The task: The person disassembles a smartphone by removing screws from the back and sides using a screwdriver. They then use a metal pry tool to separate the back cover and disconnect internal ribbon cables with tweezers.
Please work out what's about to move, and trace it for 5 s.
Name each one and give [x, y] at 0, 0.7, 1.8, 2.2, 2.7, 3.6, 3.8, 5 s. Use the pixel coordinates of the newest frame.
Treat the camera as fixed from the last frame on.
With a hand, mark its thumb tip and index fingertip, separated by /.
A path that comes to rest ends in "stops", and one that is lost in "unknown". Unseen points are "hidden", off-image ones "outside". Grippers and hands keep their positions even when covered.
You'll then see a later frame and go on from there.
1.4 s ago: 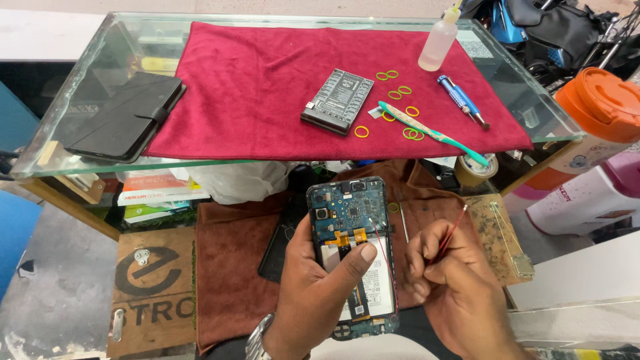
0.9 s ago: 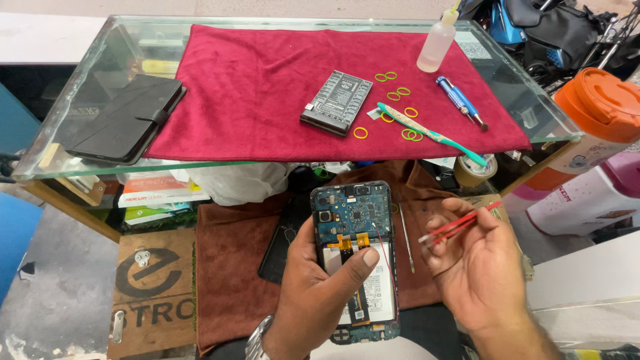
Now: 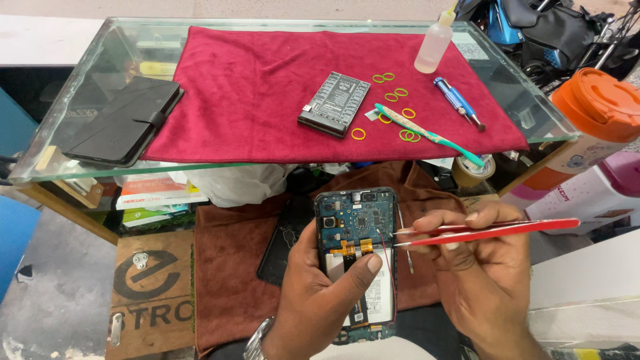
opened smartphone body: [357, 265] [357, 266] [359, 267] [360, 267] [367, 270] [325, 237] [333, 245] [332, 246]
red tweezers: [487, 232] [489, 239] [469, 235] [463, 239] [471, 227] [466, 155] [462, 147] [408, 254]
blue phone motherboard: [356, 219] [359, 221] [360, 219] [362, 217] [372, 219] [403, 123] [382, 129] [381, 127]
left hand: [375, 257]/[364, 225] [376, 259]/[367, 226] [375, 254]/[365, 224] [378, 255]/[368, 223] [384, 261]/[377, 227] [276, 211]/[326, 189] [283, 224]/[339, 199] [280, 215]/[346, 204]
right hand: [455, 239]/[474, 218] [445, 246]/[465, 224] [446, 239]/[458, 222] [444, 239]/[450, 223] [455, 223]/[463, 213] [449, 142]/[456, 142] [445, 135]/[460, 136] [379, 283]/[392, 275]

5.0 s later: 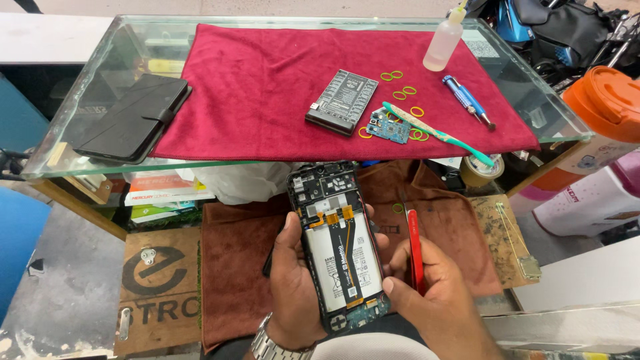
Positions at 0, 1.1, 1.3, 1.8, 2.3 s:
opened smartphone body: [340, 246] [365, 264] [367, 270] [369, 278] [281, 235]
red tweezers: [416, 255] [440, 229] [437, 224] [447, 237] [436, 212]
left hand: [288, 214]/[354, 204] [322, 230]/[377, 236] [326, 232]/[389, 247] [331, 232]/[391, 244] [217, 189]/[304, 160]
right hand: [386, 284]/[399, 276] [404, 252]/[414, 255] [405, 250]/[405, 245] [412, 252]/[415, 258] [435, 216]/[434, 208]

